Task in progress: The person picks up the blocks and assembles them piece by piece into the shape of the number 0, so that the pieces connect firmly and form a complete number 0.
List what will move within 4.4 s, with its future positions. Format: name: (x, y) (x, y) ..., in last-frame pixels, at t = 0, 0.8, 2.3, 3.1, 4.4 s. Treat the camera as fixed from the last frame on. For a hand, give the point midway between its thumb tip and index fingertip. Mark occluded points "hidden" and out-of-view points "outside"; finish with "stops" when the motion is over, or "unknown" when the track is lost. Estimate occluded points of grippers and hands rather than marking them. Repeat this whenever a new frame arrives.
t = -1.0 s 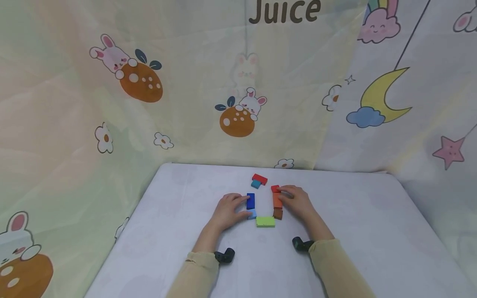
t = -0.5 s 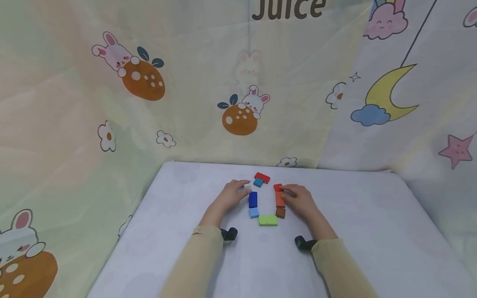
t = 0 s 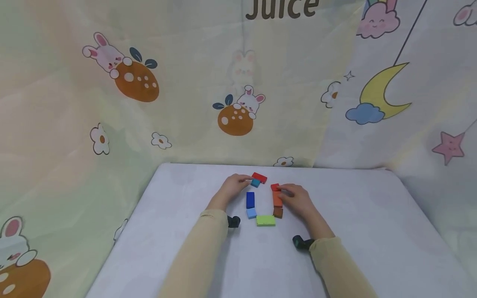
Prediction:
left hand: (252, 181) (255, 183) (252, 188) stops
right hand: (280, 192) (280, 192) (281, 193) (280, 192) (281, 178)

